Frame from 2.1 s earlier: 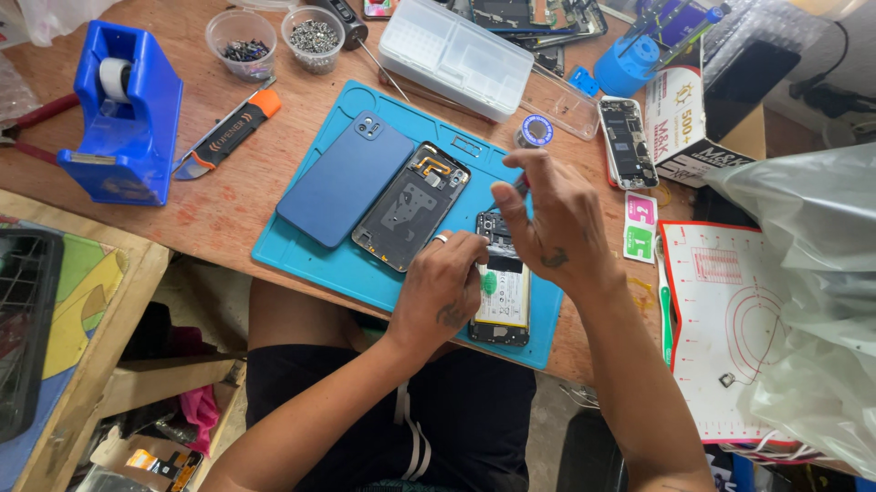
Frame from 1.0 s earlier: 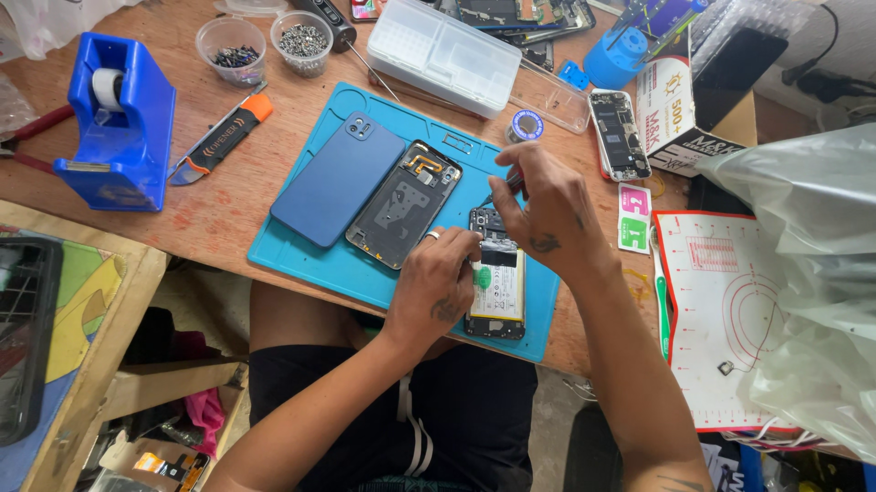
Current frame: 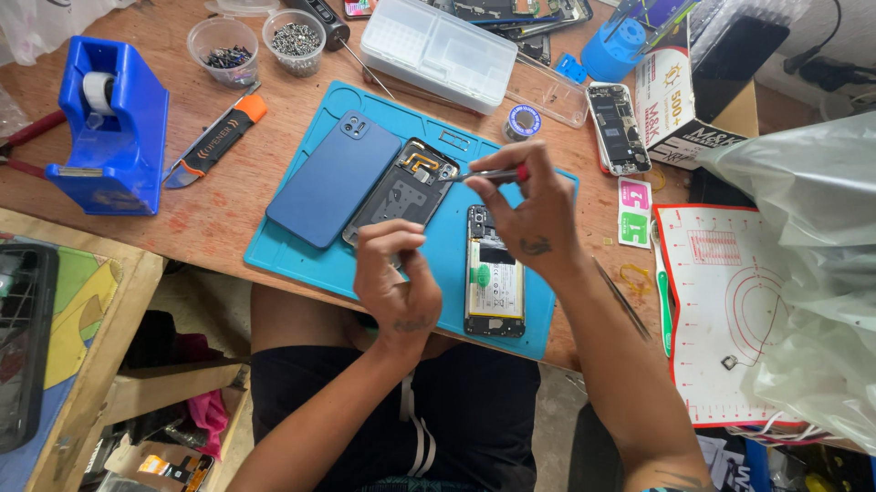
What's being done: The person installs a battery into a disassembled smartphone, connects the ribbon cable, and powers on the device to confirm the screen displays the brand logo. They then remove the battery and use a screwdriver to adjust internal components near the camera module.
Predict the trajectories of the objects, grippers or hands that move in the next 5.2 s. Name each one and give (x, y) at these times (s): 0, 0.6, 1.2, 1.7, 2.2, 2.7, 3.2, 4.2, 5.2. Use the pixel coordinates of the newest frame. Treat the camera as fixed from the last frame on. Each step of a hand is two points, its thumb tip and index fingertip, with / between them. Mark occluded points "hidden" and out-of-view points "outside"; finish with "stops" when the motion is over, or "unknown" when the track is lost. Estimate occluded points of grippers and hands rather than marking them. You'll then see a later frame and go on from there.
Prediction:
silver precision screwdriver with red cap: (495, 175) (462, 179) (527, 177) (527, 186) (531, 188) (540, 187) (532, 191) (529, 191) (520, 189)
left hand: (408, 243)/(417, 236) (394, 230)/(390, 220) (464, 223)/(447, 205) (453, 219)/(445, 211) (456, 222)/(449, 218) (472, 232)/(471, 196) (471, 247)/(482, 193) (470, 250)/(481, 198) (463, 255)/(478, 201)
right hand: (471, 179)/(497, 163) (445, 187)/(468, 167) (516, 180)/(545, 152) (515, 188)/(544, 158) (506, 195)/(539, 160) (515, 198)/(544, 159) (511, 201)/(530, 164) (499, 181)/(522, 175) (495, 194)/(525, 168)

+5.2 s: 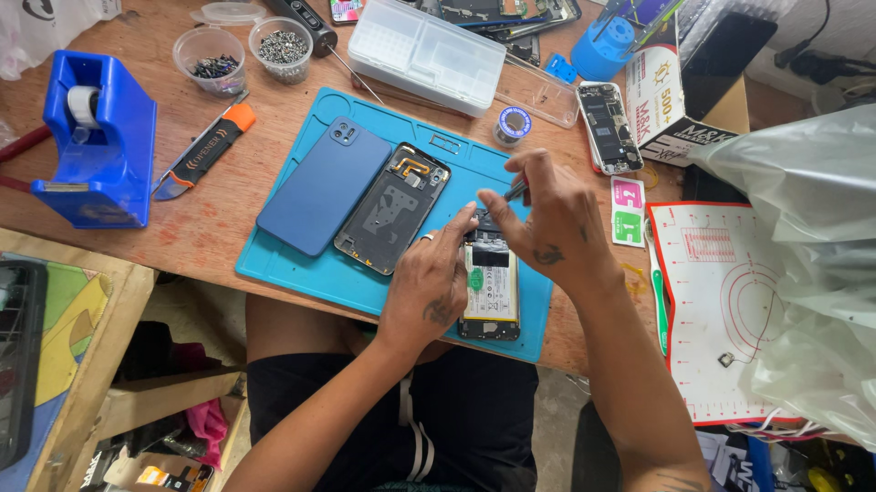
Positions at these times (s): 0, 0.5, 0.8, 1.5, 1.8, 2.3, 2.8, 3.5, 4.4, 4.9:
silver precision screwdriver with red cap: (512, 193) (488, 192) (418, 211) (502, 188) (505, 192) (512, 196) (524, 210) (543, 194) (536, 200) (534, 201)
left hand: (456, 260)/(470, 205) (380, 249)/(374, 227) (347, 255)/(336, 228) (437, 222)/(419, 209) (431, 223)/(422, 217) (436, 227)/(429, 222) (460, 244)/(457, 234) (465, 247)/(471, 217) stops
right hand: (487, 198)/(516, 171) (466, 195)/(497, 176) (401, 220)/(421, 198) (491, 192)/(516, 169) (493, 194)/(520, 171) (497, 199)/(525, 174) (499, 225)/(518, 186) (525, 202)/(540, 170) (517, 205)/(526, 178) (525, 208)/(528, 176)

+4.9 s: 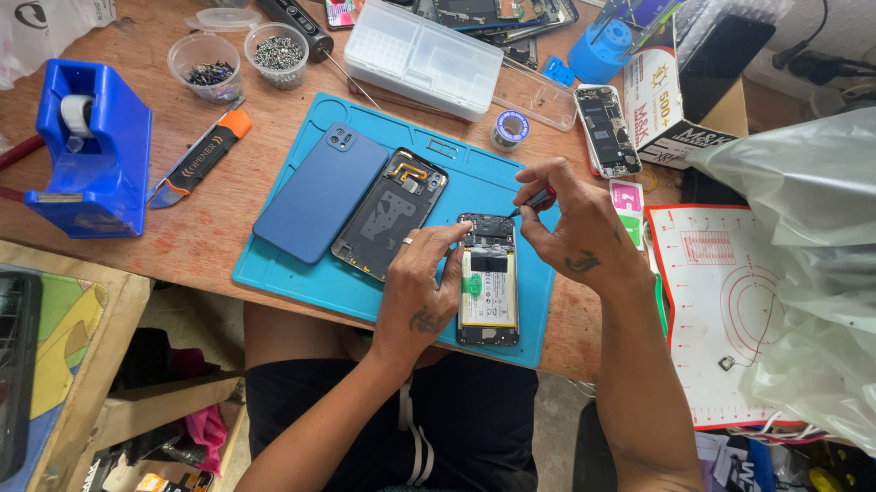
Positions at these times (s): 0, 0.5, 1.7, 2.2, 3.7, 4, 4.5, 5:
silver precision screwdriver with red cap: (531, 204) (553, 189) (543, 190) (548, 188) (527, 215) (542, 212) (534, 218) (522, 223)
left hand: (461, 251)/(468, 223) (455, 247)/(465, 219) (457, 240)/(465, 221) (457, 242)/(466, 221) (468, 254)/(460, 251) (467, 251)/(461, 245) (469, 255)/(462, 252) (472, 259)/(461, 237)
right hand: (522, 211)/(525, 178) (540, 197)/(551, 161) (527, 198)/(538, 163) (532, 194)/(543, 159) (512, 236)/(526, 196) (529, 230)/(547, 188) (521, 235)/(535, 194) (505, 236)/(524, 195)

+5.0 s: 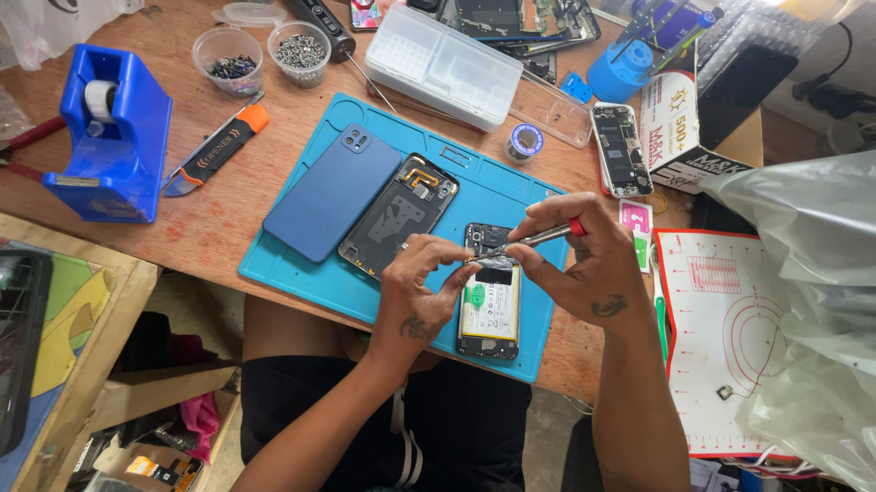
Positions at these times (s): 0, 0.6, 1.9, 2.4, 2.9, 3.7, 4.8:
silver precision screwdriver with red cap: (532, 239) (551, 215) (542, 214) (543, 221) (552, 218) (553, 215) (551, 222)
left hand: (479, 271)/(470, 248) (473, 264)/(471, 233) (465, 260)/(468, 238) stops
right hand: (514, 250)/(536, 212) (533, 221)/(551, 189) (510, 220)/(544, 190) (525, 218)/(544, 204) (526, 209)/(550, 186) (542, 202)/(551, 189) (527, 200)/(535, 192)

